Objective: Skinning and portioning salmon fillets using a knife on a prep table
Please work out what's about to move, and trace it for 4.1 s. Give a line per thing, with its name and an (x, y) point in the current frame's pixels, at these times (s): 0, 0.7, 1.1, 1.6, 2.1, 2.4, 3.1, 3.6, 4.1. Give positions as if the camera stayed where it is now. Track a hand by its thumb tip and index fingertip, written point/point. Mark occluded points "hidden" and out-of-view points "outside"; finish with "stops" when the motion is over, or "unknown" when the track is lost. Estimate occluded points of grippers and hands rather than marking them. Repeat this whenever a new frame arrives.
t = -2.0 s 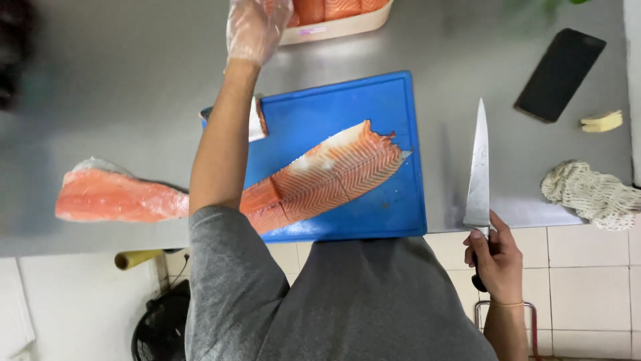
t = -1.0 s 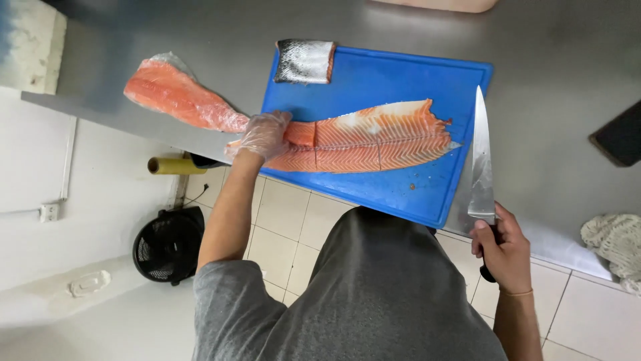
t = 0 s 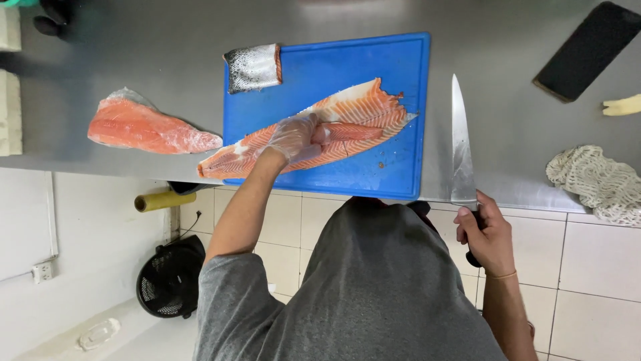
chef's knife with black handle: (463, 172) (412, 174) (392, 173) (393, 142) (368, 124) (347, 127) (354, 147) (347, 169) (332, 166)
skinless salmon portion: (344, 133) (325, 147) (324, 148) (322, 147) (322, 147) (322, 147) (322, 147) (325, 146) (338, 140)
left hand: (320, 150)/(315, 128) (320, 149)/(321, 137) (322, 137)/(326, 133) (294, 124)/(297, 118) (174, 179)/(167, 185) (181, 188)/(171, 181) (203, 197)/(218, 185) (308, 178)/(316, 143) (306, 190)/(318, 150)
right hand: (466, 209)/(469, 192) (414, 210)/(417, 194) (389, 206)/(394, 190) (403, 175)/(404, 159) (381, 156)/(383, 139) (357, 160)/(359, 143) (353, 180)/(364, 157) (346, 197)/(355, 177) (327, 196)/(337, 176)

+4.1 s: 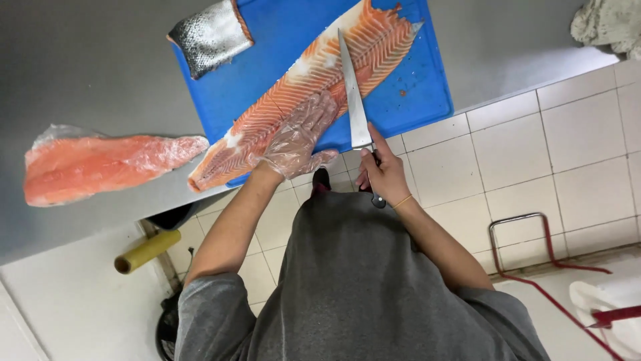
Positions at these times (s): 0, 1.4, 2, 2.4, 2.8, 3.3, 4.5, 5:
chef's knife with black handle: (358, 118) (334, 157) (331, 144) (328, 160) (326, 161) (327, 166) (317, 177) (316, 193)
skinless salmon portion: (346, 92) (339, 97) (335, 101) (339, 103) (342, 104) (333, 106) (326, 113) (319, 120)
left hand: (336, 157)/(332, 109) (332, 155)/(330, 109) (316, 150)/(327, 126) (310, 158)/(322, 134) (304, 154)/(319, 138) (293, 148)/(313, 138) (306, 156)/(305, 151) (299, 156)/(293, 157)
right hand: (365, 153)/(367, 127) (334, 189)/(340, 165) (334, 176)/(339, 151) (330, 192)/(335, 168) (331, 191)/(333, 166) (334, 195)/(335, 170) (327, 209)/(327, 187) (327, 225)/(326, 204)

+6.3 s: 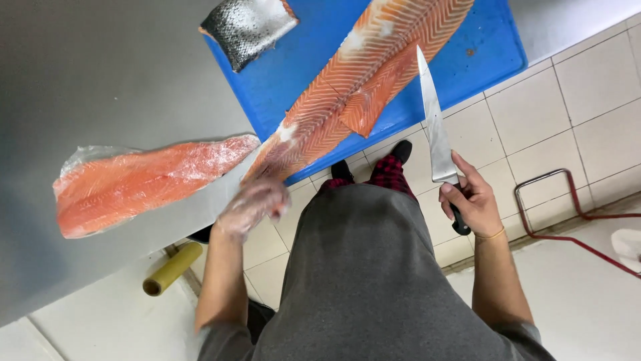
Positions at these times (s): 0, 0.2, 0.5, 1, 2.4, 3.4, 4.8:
chef's knife with black handle: (439, 145) (419, 124) (409, 117) (467, 75) outside outside outside
long salmon skin with striped underside: (351, 80) (351, 80) (351, 80) (351, 80) (351, 80) (351, 80) (383, 55)
skinless salmon portion: (379, 92) (379, 92) (379, 92) (379, 92) outside hidden hidden
left hand: (282, 196)/(285, 202) (249, 244)/(251, 246) (212, 222)/(216, 228) (332, 157)/(324, 144) outside unknown
right hand: (447, 188)/(453, 155) (438, 171)/(440, 135) (437, 165)/(438, 127) (473, 133)/(483, 92) (586, 25)/(580, 1) (571, 7)/outside outside

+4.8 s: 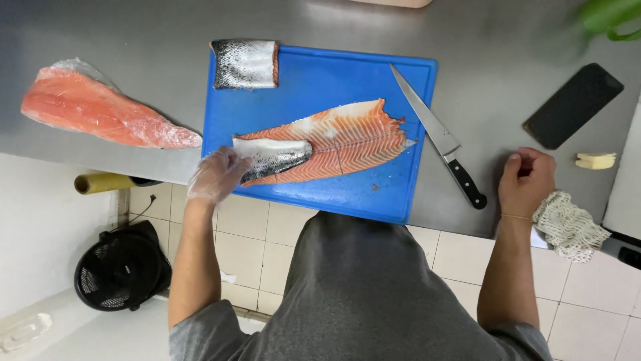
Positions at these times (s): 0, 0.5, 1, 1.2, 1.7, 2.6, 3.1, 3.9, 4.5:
long salmon skin with striped underside: (320, 145) (339, 145) (360, 144) (359, 144) (366, 142) (344, 121) (318, 69) (311, 69) (311, 69)
plastic-wrapped salmon fillet: (100, 110) (100, 110) (100, 110) (100, 110) (100, 110) (100, 110) (100, 110) (100, 110) (113, 111)
left hand: (252, 159)/(241, 160) (298, 162)/(297, 153) (339, 149)/(328, 141) (359, 149)/(327, 144) (350, 149)/(340, 136) (350, 152)/(323, 110) (308, 93)/(317, 55) (283, 123)/(279, 104) (169, 142)/(169, 141)
right hand: (519, 157)/(521, 153) (518, 152)/(530, 139) (519, 151)/(530, 142) (521, 151)/(530, 142) (522, 152)/(530, 140) (523, 150)/(529, 138) (525, 150)/(530, 141) (509, 152)/(514, 144) (461, 172)/(471, 165)

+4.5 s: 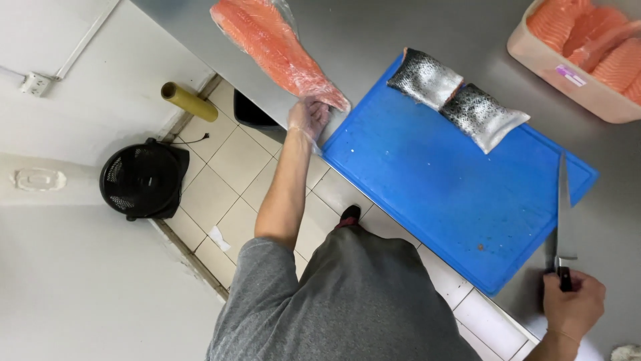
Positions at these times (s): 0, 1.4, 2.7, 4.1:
chef's knife with black handle: (566, 229) (501, 207) (467, 237) (435, 237)
plastic-wrapped salmon fillet: (277, 50) outside (429, 172) (436, 172)
left hand: (315, 99)/(315, 99) outside (422, 173)/(427, 167) (438, 168)/(428, 171)
right hand: (553, 276)/(564, 275) (465, 259)/(475, 257) (434, 280)/(443, 286) (417, 283)/(430, 283)

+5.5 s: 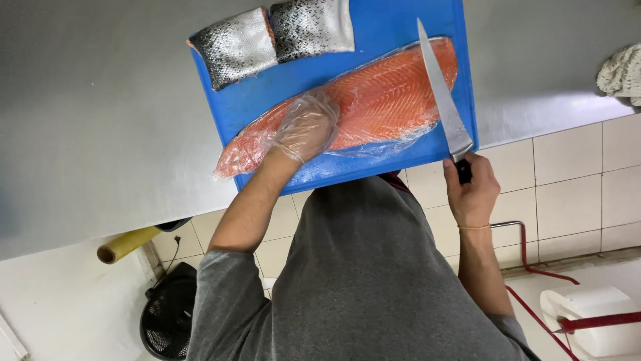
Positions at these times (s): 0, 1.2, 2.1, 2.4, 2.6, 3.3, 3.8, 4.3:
chef's knife with black handle: (448, 110) (413, 115) (401, 115) (396, 134) (390, 135) (313, 126) (257, 116) hidden
plastic-wrapped salmon fillet: (346, 110) (345, 108) (341, 109) (342, 110) (332, 114) (320, 117) (324, 118) (316, 122)
left hand: (333, 124)/(331, 117) (291, 159)/(280, 151) (308, 147)/(314, 142) (318, 158)/(315, 147) (312, 157)/(315, 153) (319, 160)/(324, 156) (325, 164)/(330, 160) (309, 176)/(304, 174)
right hand: (447, 161)/(464, 156) (423, 164)/(439, 157) (420, 162)/(434, 155) (425, 160)/(440, 150) (425, 149)/(432, 135) (328, 126)/(336, 112) (273, 111)/(280, 90) unknown

